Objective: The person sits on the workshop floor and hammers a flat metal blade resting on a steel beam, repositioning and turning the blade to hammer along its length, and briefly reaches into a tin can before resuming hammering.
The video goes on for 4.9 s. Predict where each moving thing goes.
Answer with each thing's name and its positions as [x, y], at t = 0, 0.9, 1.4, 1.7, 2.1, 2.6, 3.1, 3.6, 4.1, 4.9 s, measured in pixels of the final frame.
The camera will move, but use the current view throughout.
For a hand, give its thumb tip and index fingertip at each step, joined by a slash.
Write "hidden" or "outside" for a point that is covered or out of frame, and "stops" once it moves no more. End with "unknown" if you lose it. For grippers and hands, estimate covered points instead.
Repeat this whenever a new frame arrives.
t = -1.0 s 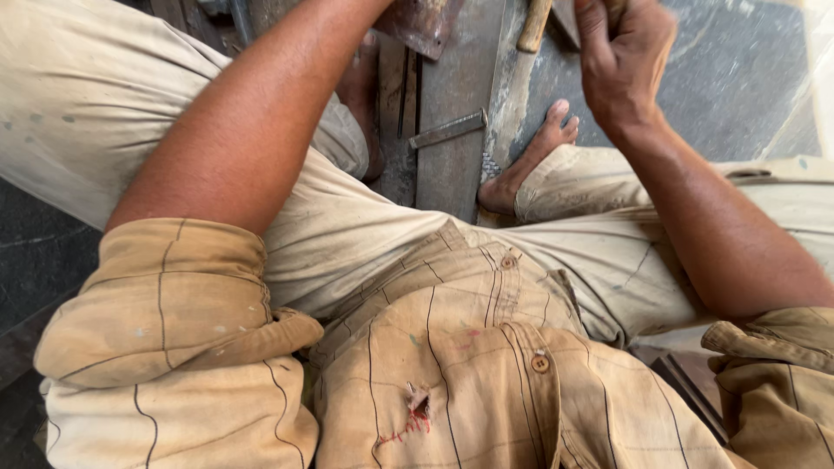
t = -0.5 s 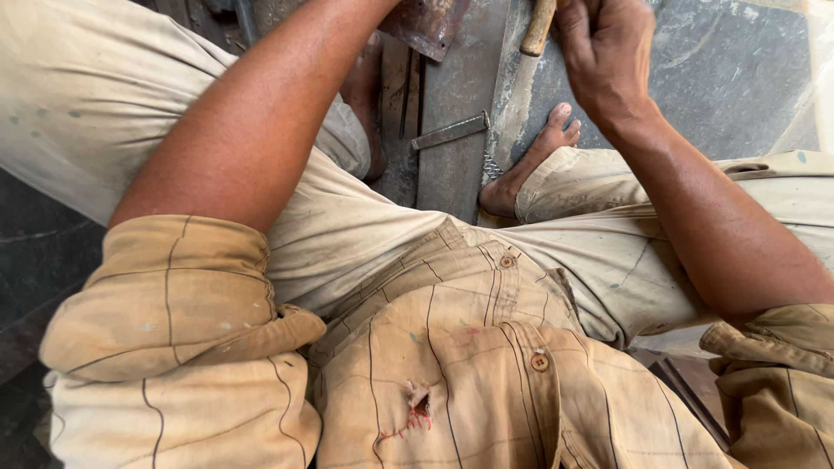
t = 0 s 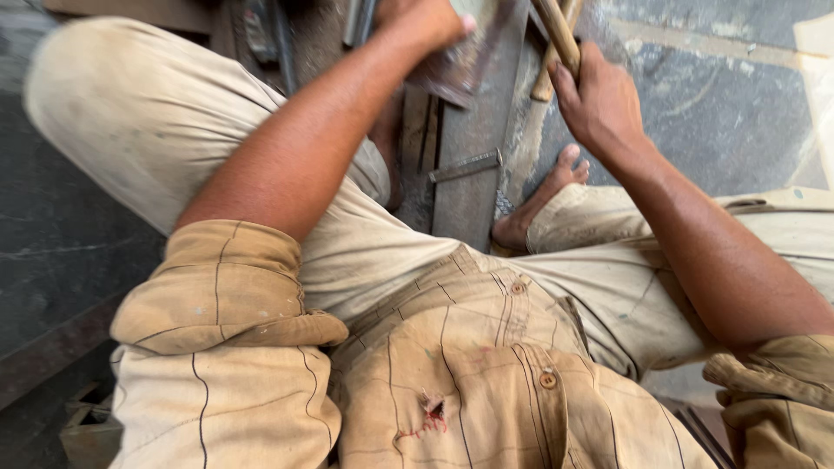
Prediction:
rusty flat metal blade with pale green paint: [467, 46] [476, 19] [472, 51] [470, 52] [472, 46] [458, 52] [455, 63] [454, 54] [449, 58] [455, 47]
ball-peen hammer with wooden handle: [556, 29] [547, 10] [622, 11] [607, 11] [573, 9] [568, 18] [584, 18] [600, 18] [617, 19] outside
left hand: [484, 26]/[440, 0] outside outside outside/[458, 2] outside [478, 6]/outside [478, 12]/[447, 1] [478, 7]/outside [472, 13]/outside [497, 9]/outside
right hand: [555, 62]/[579, 64] [554, 71]/[576, 82] [593, 33]/[601, 42] [585, 25]/[601, 46] [565, 44]/[589, 61] [565, 53]/[582, 67] [599, 17]/[607, 54] [585, 28]/[603, 44] [599, 18]/[605, 41] [609, 9]/[611, 41]

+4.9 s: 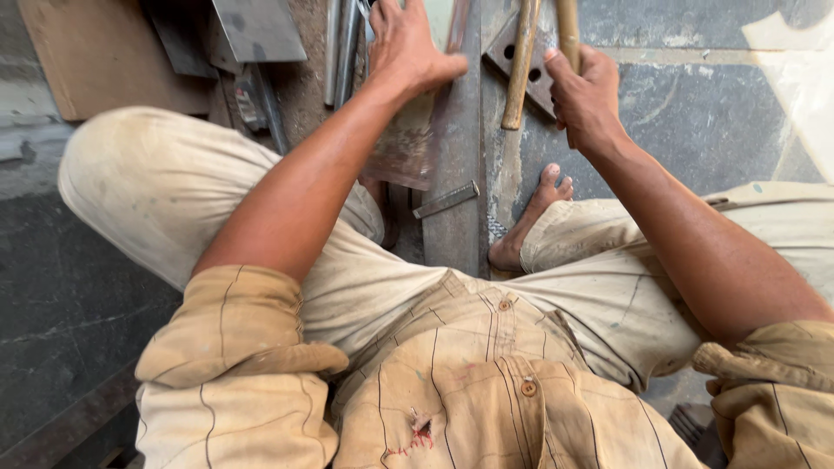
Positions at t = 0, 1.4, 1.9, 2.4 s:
rusty flat metal blade with pale green paint: [424, 96] outside [465, 35] [494, 73]
ball-peen hammer with wooden handle: [567, 23] [602, 106] [545, 64] [571, 36]
left hand: [455, 60]/outside [461, 15]/outside unknown
right hand: [550, 48]/[558, 74] [607, 21]/[594, 48] [509, 72]/[516, 71] [528, 78]/[546, 57]

